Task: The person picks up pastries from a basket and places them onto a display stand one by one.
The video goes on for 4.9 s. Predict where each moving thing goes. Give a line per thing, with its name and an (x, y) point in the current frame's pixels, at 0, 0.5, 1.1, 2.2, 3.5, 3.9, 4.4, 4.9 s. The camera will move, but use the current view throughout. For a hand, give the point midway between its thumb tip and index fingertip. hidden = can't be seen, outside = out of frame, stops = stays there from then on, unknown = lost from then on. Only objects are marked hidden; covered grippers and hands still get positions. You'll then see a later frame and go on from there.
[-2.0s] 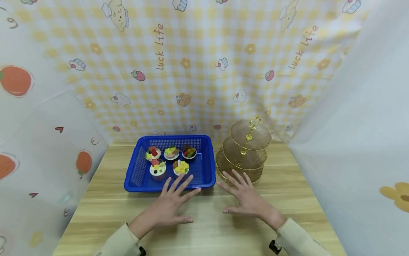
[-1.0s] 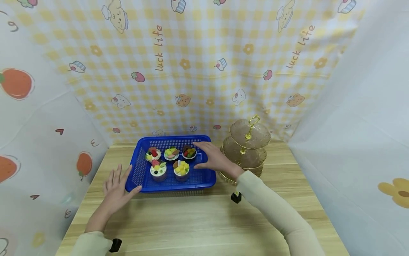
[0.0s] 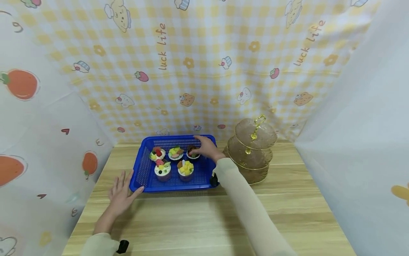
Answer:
chocolate cupcake with mixed fruit: (193, 152) (193, 152) (193, 152) (192, 152) (191, 141) (206, 146) (239, 139) (252, 134)
right hand: (188, 145) (188, 146) (190, 151) (189, 156) (189, 141) (204, 147) (238, 141) (252, 135)

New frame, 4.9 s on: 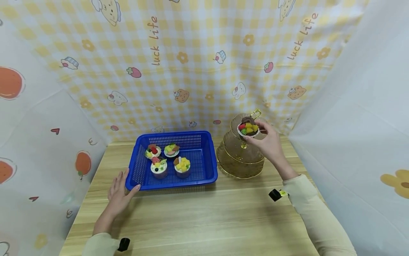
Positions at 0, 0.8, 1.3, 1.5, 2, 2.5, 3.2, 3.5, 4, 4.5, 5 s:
right hand: (247, 130) (248, 131) (248, 132) (248, 131) (249, 130) (254, 129) (220, 148) (194, 140) (172, 136) (171, 142) (172, 144)

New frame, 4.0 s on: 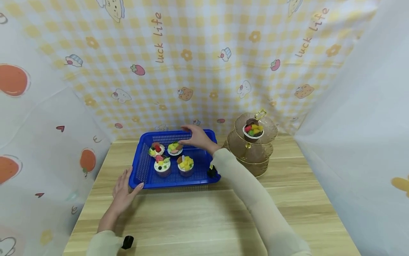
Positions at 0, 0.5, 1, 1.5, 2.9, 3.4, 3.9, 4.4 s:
cupcake with yellow, green and pink toppings: (175, 149) (175, 149) (175, 149) (175, 149) (175, 149) (175, 148) (174, 145) (173, 139)
right hand: (176, 135) (174, 141) (175, 142) (176, 145) (173, 148) (173, 149) (172, 145) (170, 141)

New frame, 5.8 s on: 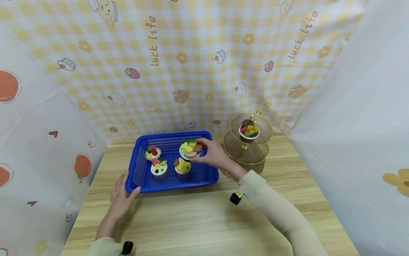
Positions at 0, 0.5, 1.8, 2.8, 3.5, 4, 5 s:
cupcake with yellow, green and pink toppings: (190, 150) (213, 149) (270, 122) (266, 123) stops
right hand: (190, 151) (214, 151) (272, 123) (268, 125) (267, 125) (272, 120) (224, 152)

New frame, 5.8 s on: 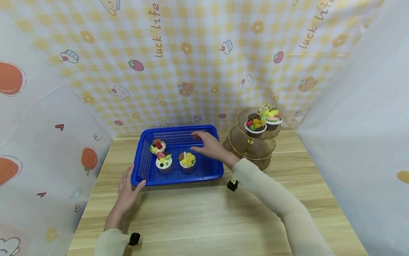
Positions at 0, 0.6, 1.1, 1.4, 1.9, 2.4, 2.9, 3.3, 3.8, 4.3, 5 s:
cream cupcake with strawberries: (158, 146) (158, 146) (158, 146) (158, 146) (158, 146) (158, 146) (158, 146) (158, 146) (158, 145) (158, 143) (163, 132)
right hand: (188, 142) (169, 141) (166, 140) (165, 140) (162, 141) (160, 142) (158, 145) (156, 147) (156, 148) (156, 145) (160, 134)

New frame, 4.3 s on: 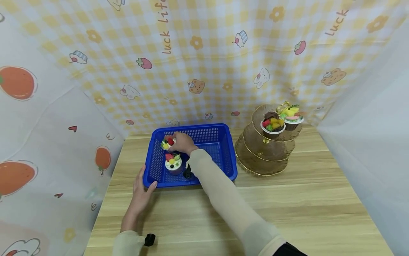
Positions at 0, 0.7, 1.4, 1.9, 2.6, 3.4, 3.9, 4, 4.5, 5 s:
cream cupcake with strawberries: (169, 143) (173, 132) (187, 137) (204, 140) (234, 149) (253, 145) (259, 141) stops
right hand: (167, 145) (170, 134) (184, 140) (200, 143) (232, 149) (253, 147) (259, 144) (258, 144) stops

